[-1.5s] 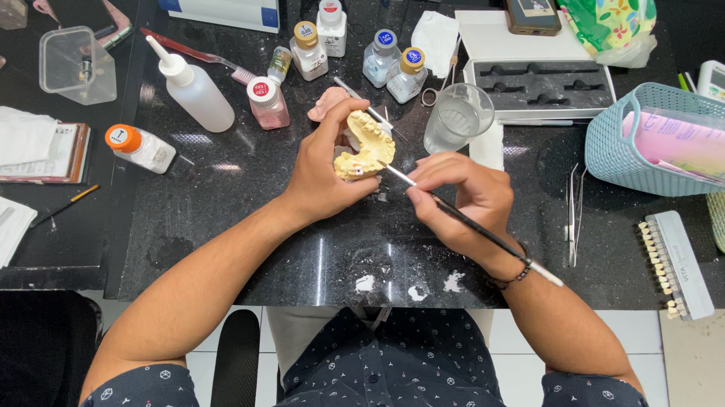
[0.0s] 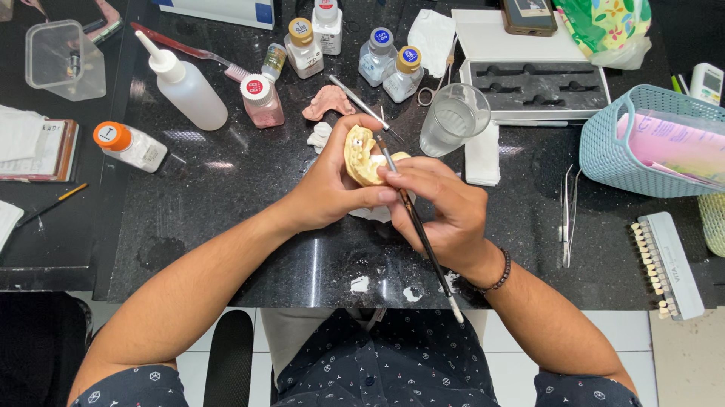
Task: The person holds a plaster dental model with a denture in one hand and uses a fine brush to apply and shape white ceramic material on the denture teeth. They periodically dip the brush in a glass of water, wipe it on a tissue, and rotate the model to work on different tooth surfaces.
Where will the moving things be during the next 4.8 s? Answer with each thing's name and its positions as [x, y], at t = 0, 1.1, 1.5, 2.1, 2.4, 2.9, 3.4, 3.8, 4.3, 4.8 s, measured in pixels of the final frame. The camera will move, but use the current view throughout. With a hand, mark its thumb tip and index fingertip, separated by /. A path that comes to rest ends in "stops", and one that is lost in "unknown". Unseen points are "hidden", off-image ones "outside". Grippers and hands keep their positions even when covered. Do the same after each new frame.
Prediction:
yellow plaster dental model: [362, 158] [336, 130] [344, 129] [336, 132] [337, 137] [344, 136] [347, 136] [394, 221] [403, 269] [402, 269]
fine black brush with white end: [420, 231] [616, 207] [668, 235] [509, 215] [507, 218] [508, 215] [519, 211] [603, 282] [541, 339] [538, 337]
crumpled white tissue: [374, 211] [376, 184] [380, 181] [370, 183] [372, 189] [377, 186] [381, 186] [413, 222] [422, 264] [421, 264]
left hand: [389, 193]/[382, 125] [342, 164]/[330, 82] [345, 162]/[344, 83] [389, 155]/[339, 85] [391, 160]/[341, 89] [396, 159]/[346, 90] [399, 163]/[352, 92] [431, 277]/[431, 183] [437, 325]/[455, 228] [434, 323]/[453, 231]
right hand: [395, 195]/[395, 168] [574, 173]/[579, 169] [590, 199]/[581, 190] [445, 209]/[446, 207] [443, 214]/[444, 211] [442, 212]/[443, 209] [453, 205]/[453, 202] [511, 236]/[527, 223] [461, 281]/[478, 272] [455, 276]/[472, 267]

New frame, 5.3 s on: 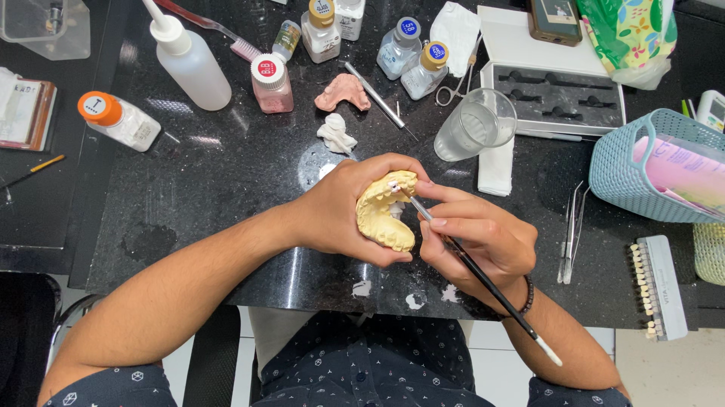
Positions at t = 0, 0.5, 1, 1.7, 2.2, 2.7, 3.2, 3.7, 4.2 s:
fine black brush with white end: [481, 277] [479, 278] [477, 278] [473, 281] [484, 280] [484, 281] [525, 273] [522, 273] [503, 290]
crumpled white tissue: [397, 209] [395, 209] [395, 207] [394, 207] [393, 208] [393, 211] [392, 219] stops
left hand: [402, 260]/[424, 182] [403, 259]/[423, 180] [404, 255]/[423, 180] [399, 253]/[419, 176] [399, 252]/[419, 176] [397, 253]/[418, 179] [394, 262]/[421, 192] [392, 268]/[422, 198] [389, 266]/[419, 197]
right hand: [420, 226]/[437, 216] [420, 226]/[434, 218] [419, 225]/[433, 214] [416, 227]/[427, 218] [418, 224]/[431, 215] [418, 222]/[434, 214] [437, 223]/[450, 221] [430, 226]/[445, 226] [423, 230]/[441, 226]

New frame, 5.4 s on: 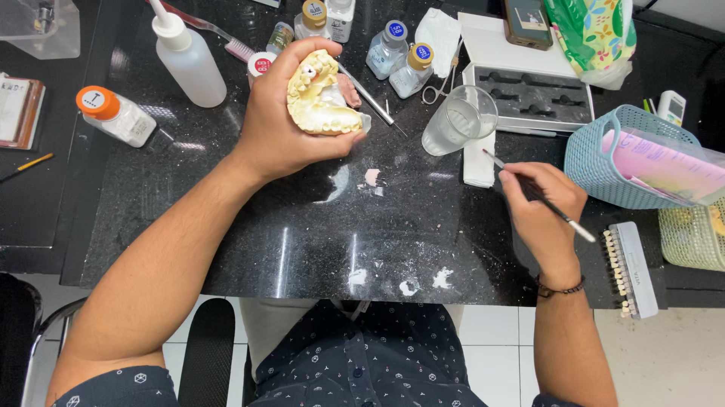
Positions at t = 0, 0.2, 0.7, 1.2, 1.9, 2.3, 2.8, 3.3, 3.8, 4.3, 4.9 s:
yellow plaster dental model: [316, 99] [325, 106] [346, 150] [357, 201] [357, 202] [358, 202] [357, 202] [365, 205] stops
fine black brush with white end: [539, 196] [534, 207] [570, 228] [490, 246] [491, 248] [493, 247] [491, 249] [465, 268] stops
crumpled white tissue: [349, 112] [355, 114] [368, 161] [372, 207] [372, 208] [373, 207] [371, 207] [388, 210] stops
left hand: [361, 138]/[339, 59] [361, 149]/[350, 64] [367, 194]/[372, 113] [362, 246]/[386, 173] [359, 242]/[384, 176] [359, 243]/[385, 178] [360, 243]/[384, 177] [379, 250]/[398, 165] stops
right hand: [510, 171]/[513, 164] [507, 190]/[506, 182] [496, 175]/[516, 170] [414, 203]/[428, 201] [405, 203]/[421, 204] [408, 203]/[421, 205] [406, 202]/[422, 205] [408, 215]/[427, 208] [404, 219]/[424, 209] [408, 214]/[427, 209] [406, 212]/[426, 207]

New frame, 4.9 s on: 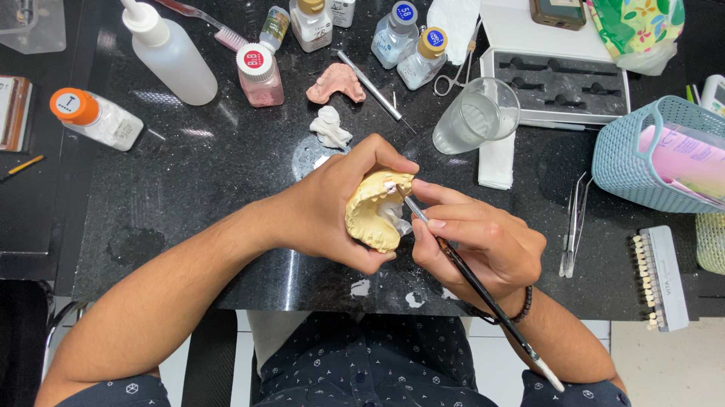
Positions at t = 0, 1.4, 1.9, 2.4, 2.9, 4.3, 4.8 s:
yellow plaster dental model: [372, 210] [371, 212] [371, 214] [370, 215] [370, 213] [245, 225] [279, 235]
fine black brush with white end: [480, 289] [479, 293] [487, 295] [530, 268] [530, 269] [558, 204] [473, 251]
crumpled white tissue: [394, 216] [393, 218] [393, 220] [393, 221] [393, 220] [288, 219] [313, 222]
left hand: [386, 258]/[406, 170] [384, 258]/[405, 172] [383, 259]/[405, 174] [382, 257]/[403, 178] [382, 256]/[404, 176] [290, 256]/[258, 180] [318, 269]/[293, 195]
right hand: [415, 219]/[437, 216] [414, 223]/[435, 218] [422, 227]/[445, 220] [442, 210]/[462, 217] [439, 211]/[460, 218] [519, 178]/[521, 171] [387, 225]/[396, 218]

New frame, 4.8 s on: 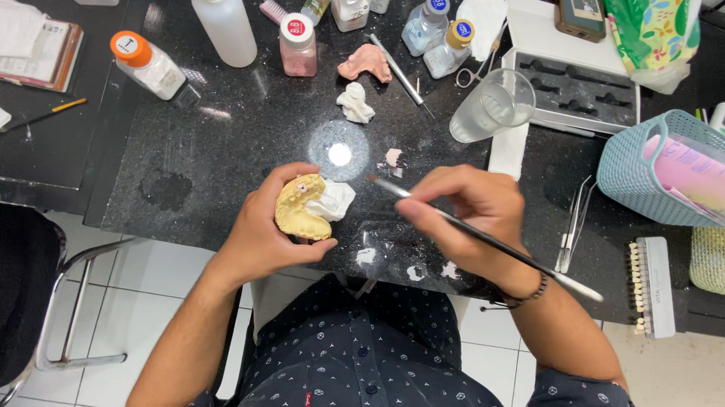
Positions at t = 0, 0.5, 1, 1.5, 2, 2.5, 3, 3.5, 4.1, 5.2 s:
yellow plaster dental model: [299, 208] [334, 227] [329, 222] [331, 221] [331, 223] [328, 224] [328, 226] [328, 227] [328, 227] [307, 222]
fine black brush with white end: [485, 237] [440, 247] [448, 239] [460, 222] [459, 233] [458, 236] [459, 235] [465, 239] [465, 239] [633, 152]
crumpled white tissue: [332, 200] [355, 227] [353, 219] [356, 217] [354, 218] [351, 221] [352, 221] [352, 222] [352, 221] [345, 212]
left hand: [332, 245]/[317, 172] [361, 262]/[345, 189] [357, 252]/[341, 181] stops
right hand: [406, 206]/[415, 200] [371, 224]/[365, 214] [369, 209]/[385, 215] [370, 202]/[366, 182] [363, 212]/[372, 208] [358, 212]/[371, 212] [359, 212]/[370, 213] [359, 215]/[370, 215] [361, 214]/[372, 215] [602, 126]/[594, 138]

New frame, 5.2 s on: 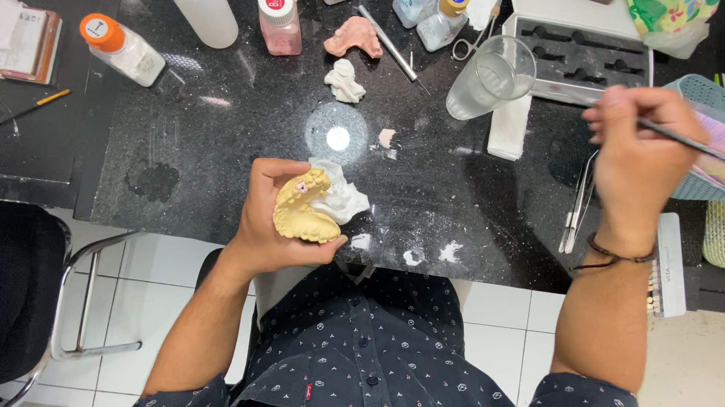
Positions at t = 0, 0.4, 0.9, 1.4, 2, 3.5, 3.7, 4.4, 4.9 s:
yellow plaster dental model: [302, 208] [304, 206] [306, 203] [311, 203] [324, 220] stops
fine black brush with white end: [646, 122] [650, 108] [652, 98] [631, 127] [447, 232] [459, 237] stops
crumpled white tissue: [341, 197] [341, 194] [344, 192] [348, 194] [352, 214] stops
left hand: [340, 241]/[301, 168] [341, 239]/[302, 169] [345, 236]/[303, 165] [349, 237]/[310, 164] [352, 258]/[332, 178] [353, 254]/[335, 185] stops
right hand: [613, 96]/[604, 109] [625, 96]/[626, 98] [629, 73]/[637, 77] [597, 99]/[589, 116] [360, 205]/[374, 199] [367, 211]/[385, 213] stops

